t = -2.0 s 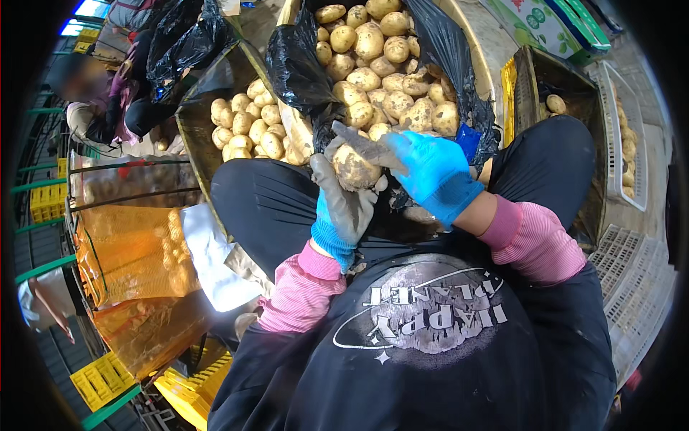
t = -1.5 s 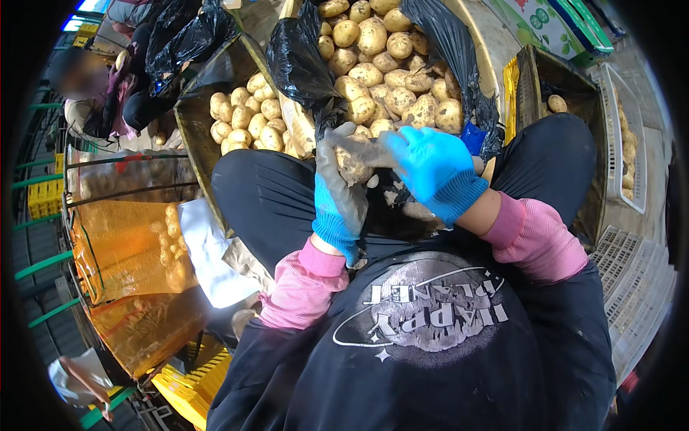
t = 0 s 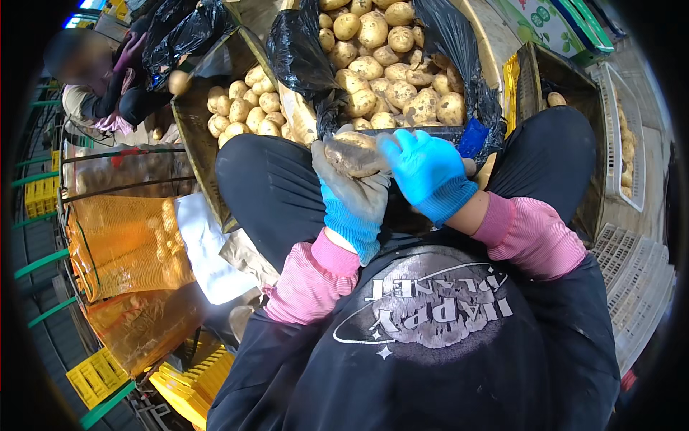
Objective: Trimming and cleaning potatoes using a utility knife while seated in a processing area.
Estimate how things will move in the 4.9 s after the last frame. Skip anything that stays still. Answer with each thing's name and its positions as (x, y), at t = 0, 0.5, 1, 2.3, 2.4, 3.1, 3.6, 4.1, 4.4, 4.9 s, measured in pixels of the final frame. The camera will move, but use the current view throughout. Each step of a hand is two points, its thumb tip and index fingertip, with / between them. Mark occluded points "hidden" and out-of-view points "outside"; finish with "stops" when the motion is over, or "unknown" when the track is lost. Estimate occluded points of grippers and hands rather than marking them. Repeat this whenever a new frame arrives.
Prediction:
utility knife with wooden handle: (385, 161) (384, 173) (394, 147) (386, 180) (395, 143) (433, 135) (452, 140) (447, 139) (454, 149) (456, 163)
muddy oval potato: (354, 153) (355, 155) (361, 160) (346, 155) (341, 152) (380, 137) (383, 150) (377, 142) (371, 146) (372, 159)
left hand: (319, 146)/(351, 131) (313, 146)/(352, 133) (333, 144)/(363, 132) (321, 152)/(348, 131) (320, 146)/(347, 127) (405, 171)/(344, 108) (352, 149)/(374, 123) (391, 187)/(317, 106) (393, 194)/(318, 105) (391, 198)/(345, 128)
right hand: (392, 163)/(382, 141) (393, 168)/(386, 153) (407, 156)/(398, 139) (396, 179)/(385, 159) (394, 160)/(395, 137) (418, 126)/(393, 133) (415, 139)/(403, 118) (408, 167)/(399, 111) (403, 173)/(403, 122) (401, 184)/(414, 159)

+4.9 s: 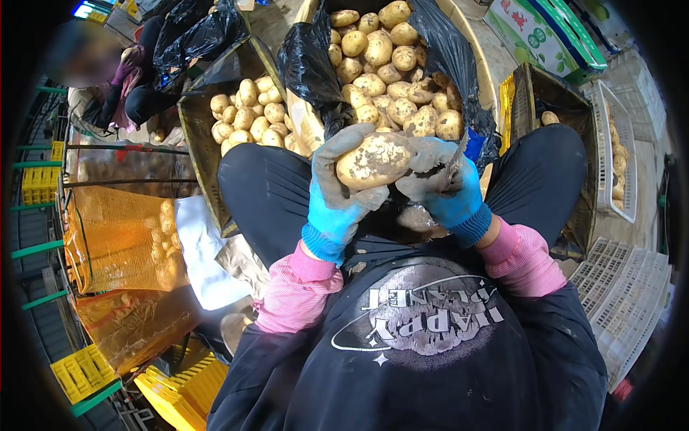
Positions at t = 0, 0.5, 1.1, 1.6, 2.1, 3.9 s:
utility knife with wooden handle: (452, 167) (456, 156) (458, 147) (443, 121) (423, 89) (468, 99)
muddy oval potato: (375, 161) (387, 161) (191, 279) (261, 358) outside hidden
left hand: (393, 195)/(351, 132) (402, 181)/(380, 135) (202, 280)/(186, 274) (266, 354)/(256, 357) outside (36, 156)/(36, 145)
right hand: (401, 186)/(414, 162) (415, 150)/(417, 124) (447, 100)/(429, 96) (425, 87)/(408, 79) (402, 54)/(385, 49) (442, 52)/(434, 56)

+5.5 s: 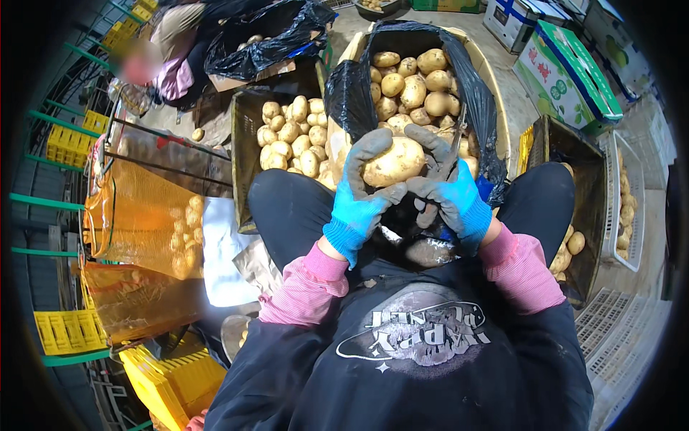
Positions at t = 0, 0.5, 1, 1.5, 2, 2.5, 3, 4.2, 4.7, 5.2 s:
utility knife with wooden handle: (449, 164) (413, 189) (502, 106) (494, 125) (462, 138) (462, 182) hidden (517, 125) (519, 118) (514, 134)
oblong yellow potato: (393, 162) (208, 177) hidden hidden hidden hidden hidden hidden hidden hidden
smooth round yellow potato: (393, 84) (393, 84) (393, 84) (386, 88) (421, 114) (214, 200) (273, 289) hidden hidden hidden
left hand: (407, 190)/(382, 136) (193, 198)/(197, 171) (118, 130)/(127, 117) (391, 102)/(385, 77) (433, 142)/(412, 67) (216, 206)/(212, 188) (275, 283)/(268, 288) (428, 69)/(416, 55) (424, 73)/(405, 64) (452, 77)/(434, 74)
right hand: (411, 184)/(408, 137) (402, 141)/(400, 145) (491, 72)/(484, 73) (481, 97)/(473, 102) (455, 116)/(432, 107) (455, 135)/(438, 118) (473, 118)/(453, 118) (499, 113)/(494, 107) (500, 113)/(495, 113) (488, 122)/(487, 123)

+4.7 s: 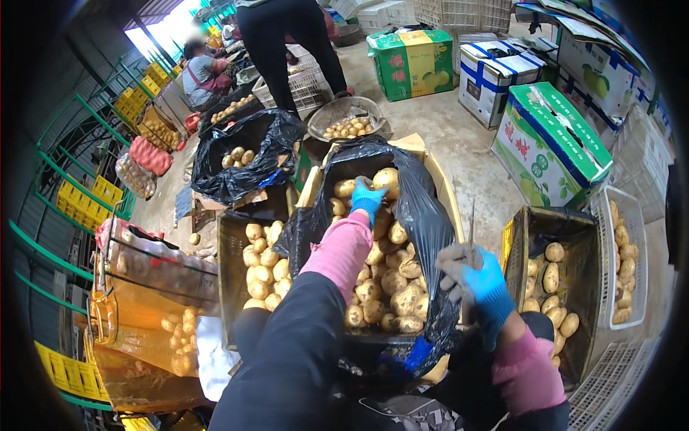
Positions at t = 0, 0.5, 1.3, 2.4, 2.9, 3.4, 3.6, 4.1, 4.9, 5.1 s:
utility knife with wooden handle: (469, 264) (467, 277) (433, 274) (600, 292) (510, 286) (514, 269) (501, 254) (440, 310) (417, 359) (412, 363)
large oval yellow potato: hidden hidden hidden hidden (420, 209) (426, 219) (417, 215) (396, 302) (387, 338) (380, 339)
left hand: (390, 189)/(371, 181) (423, 183)/(407, 180) (349, 216)/(345, 205) (356, 278)/(351, 247) (498, 251)/(486, 212) (416, 227)/(419, 204) (419, 231)/(414, 202) (373, 276)/(393, 279) (390, 356)/(361, 313) (347, 323)/(353, 307)
right hand: (444, 266)/(443, 261) (435, 272)/(438, 267) (411, 263)/(409, 258) (599, 287)/(599, 286) (543, 228)/(536, 197) (522, 217)/(510, 211) (499, 221)/(489, 216) (410, 307)/(414, 270) (401, 341)/(413, 319) (393, 350)/(396, 325)

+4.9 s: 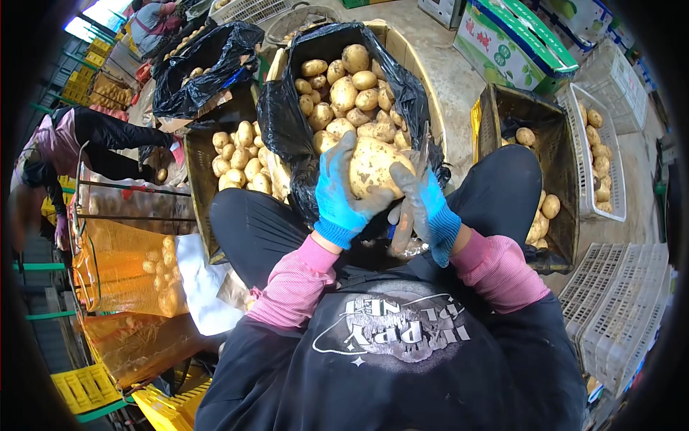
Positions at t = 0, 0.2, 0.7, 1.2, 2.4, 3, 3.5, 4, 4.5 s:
utility knife with wooden handle: (413, 194) (409, 196) (413, 177) (400, 185) (397, 171) (426, 134) (464, 123) (409, 180) (383, 194)
large oval yellow potato: (378, 169) (371, 174) (365, 181) (354, 178) (339, 186) hidden hidden hidden hidden
large brownish potato: (325, 142) (325, 142) (325, 142) (325, 142) (325, 142) (325, 142) (324, 147) (365, 152) (337, 180)
left hand: (386, 183)/(348, 138) (334, 156)/(338, 145) (327, 158)/(336, 148) (308, 163)/(320, 147) (344, 220)/(316, 161) (229, 167)/(235, 165) (340, 150)/(338, 140) (372, 187)/(347, 120) (287, 170)/(315, 146)
right hand: (394, 163)/(400, 157) (388, 171)/(384, 163) (368, 212)/(378, 151) (368, 212)/(367, 158) (364, 185)/(360, 158) (404, 109)/(398, 112) (446, 108)/(436, 114) (389, 158)/(378, 152) (360, 185)/(357, 158)

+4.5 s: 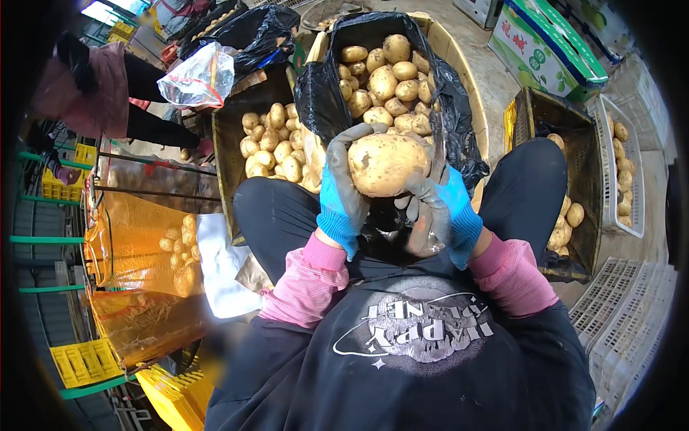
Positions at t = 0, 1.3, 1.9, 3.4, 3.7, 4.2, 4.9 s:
utility knife with wooden handle: (433, 183) (444, 166) (435, 187) (425, 169) (394, 177) (439, 119) (503, 100)
large brownish potato: (388, 165) (388, 174) (383, 174) (369, 167) (353, 183) (271, 142) hidden
yellow potato with mud patch: hidden (424, 91) (424, 91) (424, 91) (424, 91) (424, 91) (408, 90)
left hand: (340, 148)/(366, 129) (355, 168)/(381, 161) (389, 186)/(352, 145) (381, 199)/(340, 140) (346, 187)/(338, 159) (269, 127)/(280, 127) (410, 100)/(405, 84)
right hand: (413, 171)/(406, 145) (426, 151)/(420, 152) (406, 192)/(402, 154) (385, 197)/(391, 139) (361, 190)/(364, 154) (426, 94)/(416, 108) (490, 69)/(472, 80)

